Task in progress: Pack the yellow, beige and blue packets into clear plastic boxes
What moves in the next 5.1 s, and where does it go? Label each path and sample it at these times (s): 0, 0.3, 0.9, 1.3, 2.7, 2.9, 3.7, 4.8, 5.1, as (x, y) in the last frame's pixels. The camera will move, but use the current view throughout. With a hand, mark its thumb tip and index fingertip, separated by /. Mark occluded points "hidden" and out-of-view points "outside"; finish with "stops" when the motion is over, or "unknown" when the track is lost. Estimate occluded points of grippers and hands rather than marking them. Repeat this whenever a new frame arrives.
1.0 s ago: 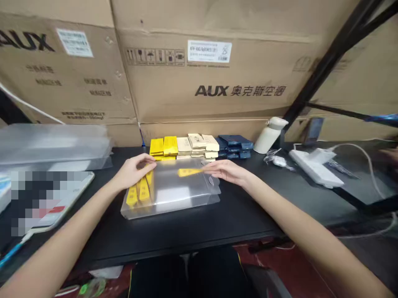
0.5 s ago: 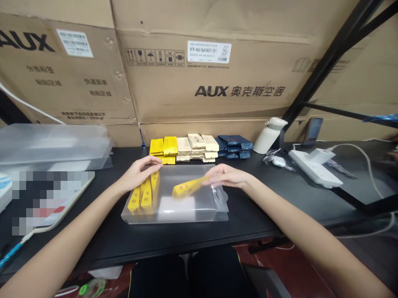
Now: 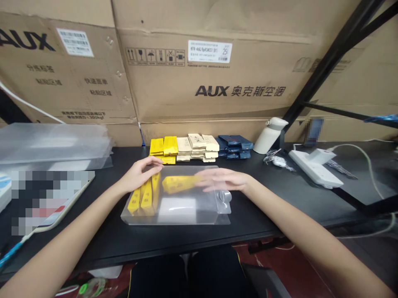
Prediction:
clear plastic box: (175, 196) (179, 197) (189, 199) (198, 190) (196, 191) (196, 191) (196, 191) (183, 181) (178, 180)
yellow packet: (180, 183) (178, 183) (172, 200) (180, 188) stops
yellow packet: (157, 146) (157, 146) (157, 146) (157, 146) (202, 167) (202, 168) (198, 164) (226, 159) (221, 168)
left hand: (162, 167)/(163, 165) (163, 168)/(165, 168) (175, 171)/(176, 169) (181, 166)/(182, 164) (195, 157)/(190, 148) (192, 159)/(189, 153) (176, 166)/(174, 157) (165, 162)/(164, 154) (162, 161)/(161, 154)
right hand: (211, 180)/(196, 175) (200, 178)/(190, 174) (182, 191)/(175, 176) (204, 177)/(197, 178) (230, 146)/(229, 147) (211, 178)/(208, 158) (213, 169)/(210, 163) (234, 146)/(236, 149) (225, 154)/(228, 156)

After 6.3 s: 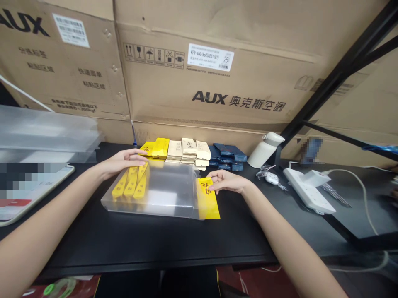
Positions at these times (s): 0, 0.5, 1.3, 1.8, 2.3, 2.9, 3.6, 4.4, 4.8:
clear plastic box: (154, 190) (154, 190) (171, 190) (182, 202) (187, 208) (174, 190) stops
yellow packet: (208, 198) (207, 199) (186, 177) (176, 191) (175, 193) (162, 176) stops
yellow packet: (148, 147) (148, 147) (148, 147) (148, 147) (148, 147) (148, 147) (147, 148) (140, 144) (151, 136)
left hand: (146, 163)/(148, 155) (147, 163)/(148, 156) (157, 166)/(155, 160) (166, 173)/(165, 169) (169, 168)/(171, 171) (160, 168)/(158, 161) (143, 160)/(143, 157) (135, 152)/(137, 153) (143, 151)/(145, 153)
right hand: (210, 189)/(204, 183) (209, 189)/(203, 186) (203, 178)/(191, 175) (191, 189)/(178, 180) (187, 189)/(176, 182) (204, 167)/(202, 167) (209, 164)/(209, 166) (218, 164)/(219, 167) (229, 157)/(227, 157)

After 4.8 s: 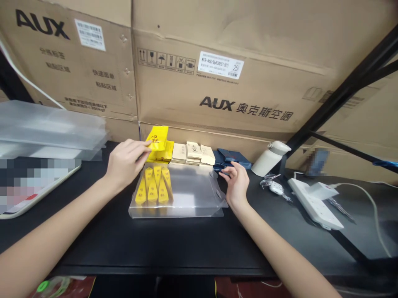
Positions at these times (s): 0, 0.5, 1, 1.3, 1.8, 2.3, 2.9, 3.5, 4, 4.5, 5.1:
clear plastic box: (177, 191) (177, 191) (177, 191) (176, 194) (176, 193) (168, 190) (164, 189) (164, 190) (164, 189) (166, 191) (169, 192)
yellow packet: (157, 138) (191, 172) (193, 179) (198, 182) (200, 180) (229, 174) (216, 179) (199, 185) (193, 188) stops
left hand: (148, 153)/(150, 154) (171, 178)/(172, 181) (167, 175)/(170, 176) (164, 170)/(163, 162) (164, 171)/(163, 167) (157, 168)/(157, 163) (154, 166)/(154, 162) (155, 167)/(155, 162) (155, 169)/(157, 163) stops
right hand: (234, 164)/(232, 164) (209, 171)/(203, 168) (204, 176)/(206, 166) (210, 175)/(213, 174) (215, 172)/(217, 172) (236, 167)/(238, 170) (227, 167)/(224, 169) (211, 175)/(209, 173) (205, 181)/(203, 178) (205, 183)/(200, 181) (205, 181)/(199, 179)

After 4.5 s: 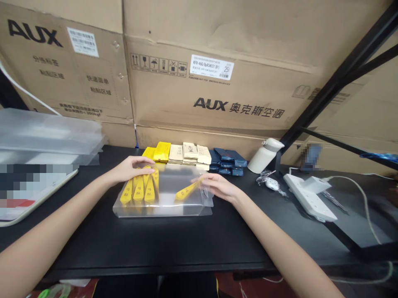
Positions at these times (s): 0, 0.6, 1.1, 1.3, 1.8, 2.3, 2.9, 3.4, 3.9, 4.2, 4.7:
clear plastic box: (163, 191) (165, 192) (165, 192) (165, 192) (167, 193) (178, 204) stops
yellow packet: (188, 190) (189, 189) (190, 189) (190, 189) (186, 195) (177, 206) (178, 206) (177, 206) stops
left hand: (155, 171)/(155, 167) (156, 171)/(155, 167) (156, 170)/(156, 167) (156, 170)/(156, 167) (157, 171)/(157, 168) (168, 178)/(167, 174) (171, 181)/(171, 176) (169, 180)/(169, 175) (167, 179)/(168, 175) (168, 178)/(167, 174) (167, 177)/(166, 171)
right hand: (202, 182)/(197, 181) (202, 181)/(196, 178) (202, 181)/(196, 178) (201, 181)/(197, 179) (199, 187)/(198, 187) (189, 194)/(187, 192) (182, 202)/(181, 191) (185, 196)/(183, 191) (187, 193)/(185, 191) stops

